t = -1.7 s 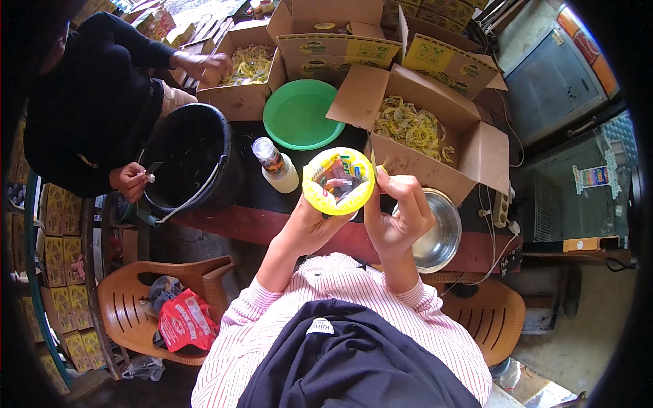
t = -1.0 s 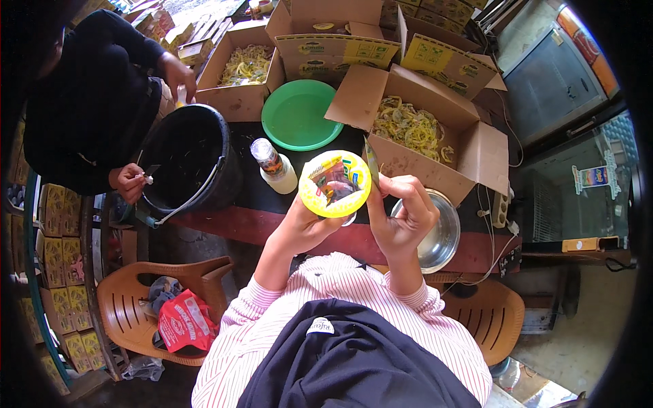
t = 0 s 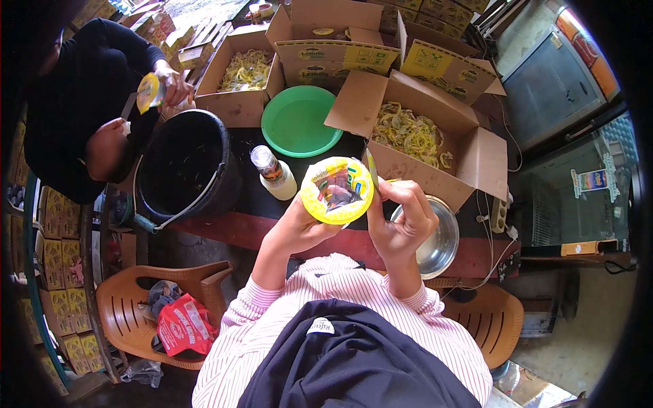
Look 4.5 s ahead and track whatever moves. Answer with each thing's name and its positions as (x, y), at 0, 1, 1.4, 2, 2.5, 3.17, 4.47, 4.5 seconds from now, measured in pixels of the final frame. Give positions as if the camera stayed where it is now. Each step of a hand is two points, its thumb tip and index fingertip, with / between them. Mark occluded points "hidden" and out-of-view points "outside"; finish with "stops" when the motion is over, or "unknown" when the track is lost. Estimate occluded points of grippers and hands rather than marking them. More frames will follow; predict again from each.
plastic cup with yellow cut-open lid: (338, 191) (341, 155) (347, 160) (344, 160) (350, 168) (352, 155) stops
small metal knife blade: (372, 169) (379, 144) (381, 142) (380, 146) (385, 147) stops
left hand: (342, 223)/(350, 192) (366, 186)/(352, 139) (365, 189)/(357, 142) (364, 190)/(352, 141) (366, 201)/(362, 151) (368, 187)/(358, 140) stops
right hand: (370, 190)/(378, 183) (379, 163)/(387, 158) (379, 160)/(386, 154) (380, 166)/(388, 162) (383, 166)/(391, 158) (387, 166)/(394, 162) (383, 163)/(389, 158) (383, 163)/(389, 157)

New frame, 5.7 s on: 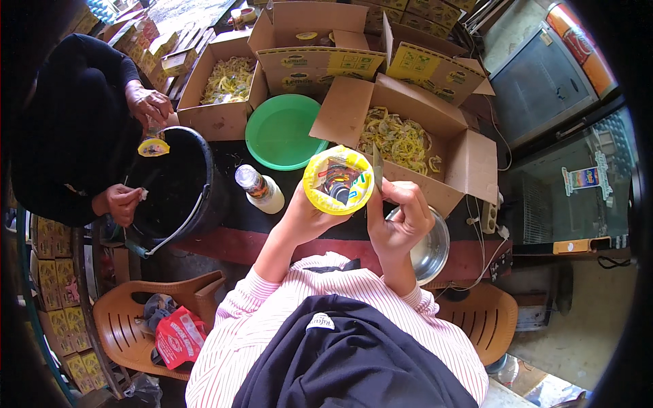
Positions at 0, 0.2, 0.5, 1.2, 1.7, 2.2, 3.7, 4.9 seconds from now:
plastic cup with yellow cut-open lid: (339, 182) (339, 182) (338, 184) (331, 179) (325, 185) (315, 207) (320, 222) (322, 231)
small metal knife blade: (377, 168) (377, 166) (372, 168) (369, 169) (362, 173) (353, 200) (353, 207) (355, 214)
left hand: (355, 212)/(345, 164) (352, 214)/(344, 165) (351, 217)/(342, 167) (351, 211)/(339, 158) (347, 211)/(331, 164) (339, 231)/(327, 193) (338, 245)/(326, 205) (337, 262)/(327, 212)
right hand: (372, 187)/(380, 184) (372, 185)/(380, 180) (371, 184)/(377, 179) (369, 186)/(375, 183) (365, 192)/(371, 191) (352, 216)/(358, 218) (352, 222)/(357, 223) (354, 228)/(360, 228)

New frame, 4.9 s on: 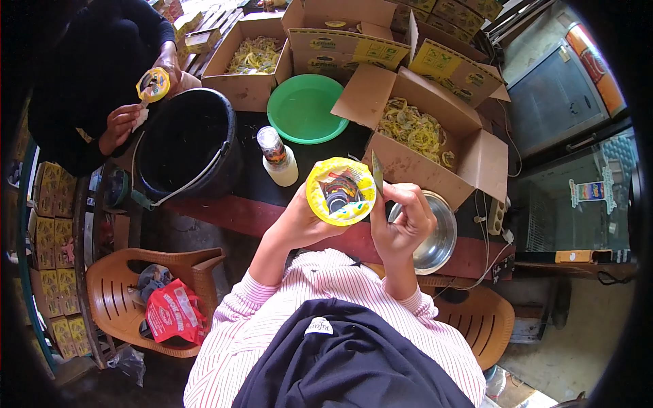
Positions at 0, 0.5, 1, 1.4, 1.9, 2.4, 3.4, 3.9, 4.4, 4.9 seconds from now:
plastic cup with yellow cut-open lid: (341, 192) (342, 188) (347, 191) (360, 194) (403, 201) (427, 190) (403, 179) (361, 178) (332, 180) (332, 194)
small metal knife blade: (377, 173) (383, 172) (385, 176) (398, 182) (440, 188) (463, 189) (446, 168) (402, 163) (369, 161) (366, 167)
left hand: (352, 226)/(349, 173) (362, 223)/(352, 168) (365, 223)/(354, 171) (374, 225)/(367, 173) (410, 231)/(411, 182) (433, 217)/(429, 174) (414, 208)/(414, 163) (370, 210)/(368, 158) (346, 212)/(341, 158) (341, 228)/(339, 169)
right hand: (375, 189)/(382, 187) (378, 190)/(387, 188) (381, 194)/(389, 193) (395, 198)/(404, 196) (433, 205)/(443, 204) (456, 203)/(467, 202) (437, 185)/(448, 183) (396, 181)/(405, 178) (365, 182)/(373, 177) (361, 186)/(371, 182)

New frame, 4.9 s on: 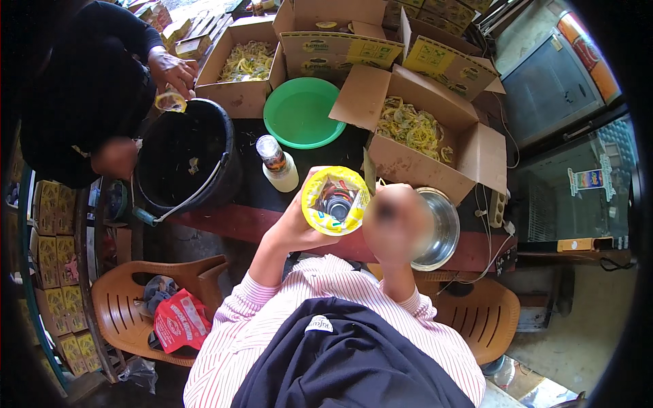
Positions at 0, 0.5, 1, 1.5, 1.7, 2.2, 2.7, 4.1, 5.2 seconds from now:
plastic cup with yellow cut-open lid: (336, 201) (333, 196) (334, 198) (336, 197) (335, 194) (334, 194) (332, 195) (329, 189) (362, 142)
small metal knife blade: (369, 173) (373, 181) (369, 183) (378, 177) (371, 180) (367, 179) (374, 177) (356, 180) (414, 121)
left hand: (347, 235)/(342, 176) (354, 228)/(334, 168) (354, 231)/(339, 173) (351, 231)/(341, 171) (347, 224)/(339, 170) (350, 227)/(340, 170) (348, 231)/(337, 169) (345, 221)/(337, 163) (362, 155)/(370, 121)
right hand: (365, 193)/(375, 188) (366, 198)/(376, 197) (365, 202)/(373, 199) (368, 196)/(377, 195) (365, 196)/(374, 196) (367, 193)/(372, 192) (365, 193)/(374, 191) (364, 195)/(368, 196) (417, 129)/(446, 109)

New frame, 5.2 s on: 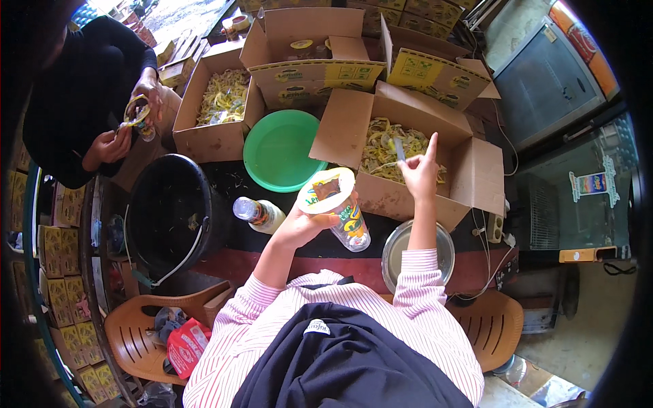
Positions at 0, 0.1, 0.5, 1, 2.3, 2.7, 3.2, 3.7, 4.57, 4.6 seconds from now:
plastic cup with yellow cut-open lid: (336, 204) (331, 203) (321, 196) (319, 203) (320, 210) (327, 206) (383, 171) (392, 154) (396, 161) (395, 159)
small metal knife blade: (400, 152) (398, 156) (402, 148) (349, 211) (364, 202) (363, 204) (418, 154) (422, 148) (427, 144) (428, 145)
left hand: (336, 222)/(344, 176) (331, 219)/(340, 173) (336, 216)/(328, 166) (317, 232)/(312, 170) (340, 239)/(308, 186) (348, 233)/(324, 184) (399, 194)/(394, 166) (408, 176)/(394, 141) (409, 185)/(396, 147) (408, 183)/(395, 145)
right hand: (404, 160)/(434, 135) (401, 167)/(438, 140) (394, 170)/(405, 159) (349, 222)/(355, 222) (355, 215)/(361, 217) (357, 217)/(362, 218) (410, 172)/(417, 169) (415, 165)/(423, 161) (420, 160)/(427, 153) (421, 161)/(428, 154)

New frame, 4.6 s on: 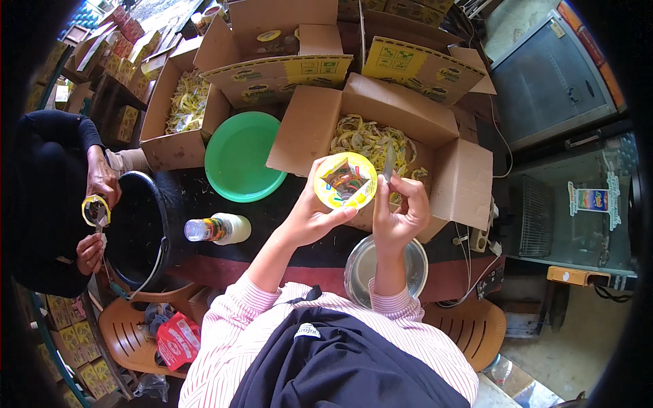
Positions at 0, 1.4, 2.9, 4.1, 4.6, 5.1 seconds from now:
plastic cup with yellow cut-open lid: (345, 182) (342, 189) (311, 231) (263, 286) (265, 286) (251, 285)
small metal knife blade: (389, 162) (383, 174) (406, 186) (395, 257) (400, 258) (292, 280)
left hand: (358, 211)/(347, 162) (344, 210)/(345, 167) (292, 245)/(324, 188) (286, 311)/(256, 264) (288, 312)/(259, 263) (262, 303)/(235, 259)
right hand: (380, 181)/(386, 175) (376, 192)/(382, 185) (395, 205)/(411, 189) (391, 270)/(409, 251) (400, 271)/(409, 257) (326, 289)/(319, 294)

